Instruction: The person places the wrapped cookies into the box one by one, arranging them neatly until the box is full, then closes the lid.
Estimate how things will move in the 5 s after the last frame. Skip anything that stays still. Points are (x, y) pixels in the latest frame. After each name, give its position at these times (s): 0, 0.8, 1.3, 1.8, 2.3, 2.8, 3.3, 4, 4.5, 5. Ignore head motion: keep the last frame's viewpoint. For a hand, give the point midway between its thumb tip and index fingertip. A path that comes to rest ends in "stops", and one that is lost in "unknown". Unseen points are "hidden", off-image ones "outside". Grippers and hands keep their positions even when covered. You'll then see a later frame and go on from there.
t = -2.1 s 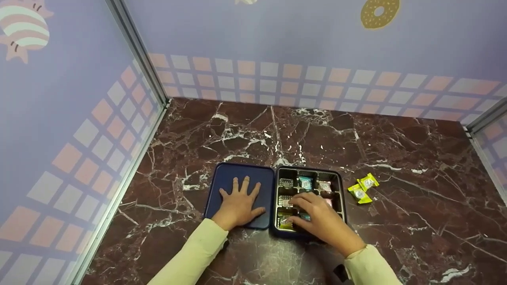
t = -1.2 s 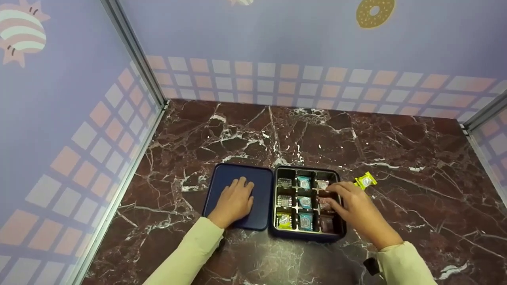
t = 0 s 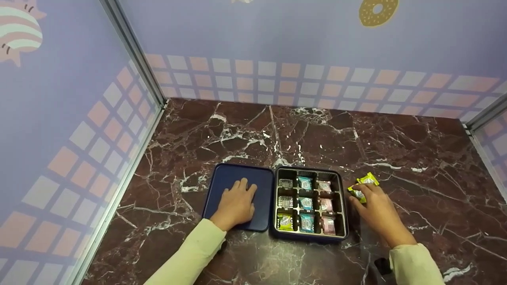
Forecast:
yellow wrapped cookie: (358, 193) (355, 193) (354, 201) (354, 204) (353, 204) (353, 204) (355, 204) (359, 201) (355, 198) (352, 197)

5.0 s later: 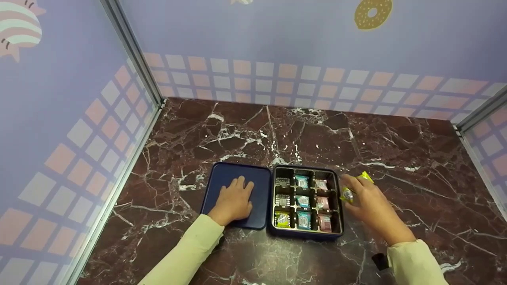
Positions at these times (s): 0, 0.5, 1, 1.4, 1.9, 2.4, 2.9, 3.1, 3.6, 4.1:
yellow wrapped cookie: (348, 195) (341, 195) (334, 195) (329, 195) (321, 194) (311, 195) (302, 194) (297, 194) (289, 194) (284, 196)
right hand: (340, 187) (333, 189) (325, 190) (318, 189) (313, 189) (303, 190) (294, 190) (290, 189) (282, 190) (284, 190)

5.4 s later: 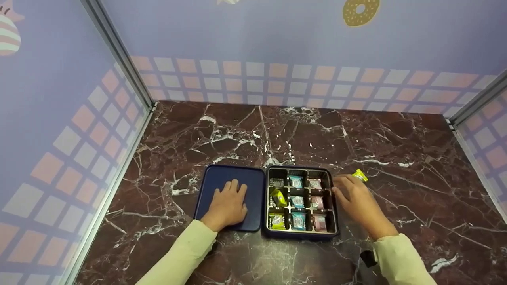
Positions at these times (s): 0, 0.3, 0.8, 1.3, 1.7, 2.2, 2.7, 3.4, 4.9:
yellow wrapped cookie: (359, 177) (359, 177) (354, 178) (353, 179) (352, 180) (352, 180) (352, 182) (351, 185) (352, 186)
right hand: (329, 181) (340, 181) (347, 179) (346, 178) (347, 178) (347, 180) stops

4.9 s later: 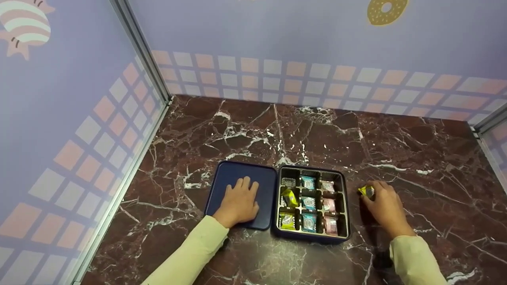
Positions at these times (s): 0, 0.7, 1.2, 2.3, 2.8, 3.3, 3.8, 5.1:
yellow wrapped cookie: (366, 191) (365, 192) (365, 191) (360, 188) (355, 185) (351, 183) (344, 182) (325, 179)
right hand: (363, 186) (361, 188) (360, 187) (356, 184) (351, 182) (346, 180) (339, 178) (319, 175)

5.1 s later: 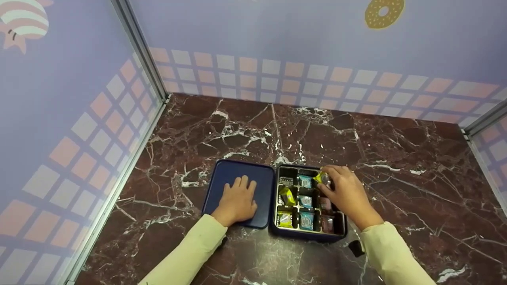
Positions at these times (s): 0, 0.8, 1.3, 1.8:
yellow wrapped cookie: (322, 178) (312, 178) (303, 178) (299, 179)
right hand: (317, 174) (306, 173) (297, 174) (292, 174)

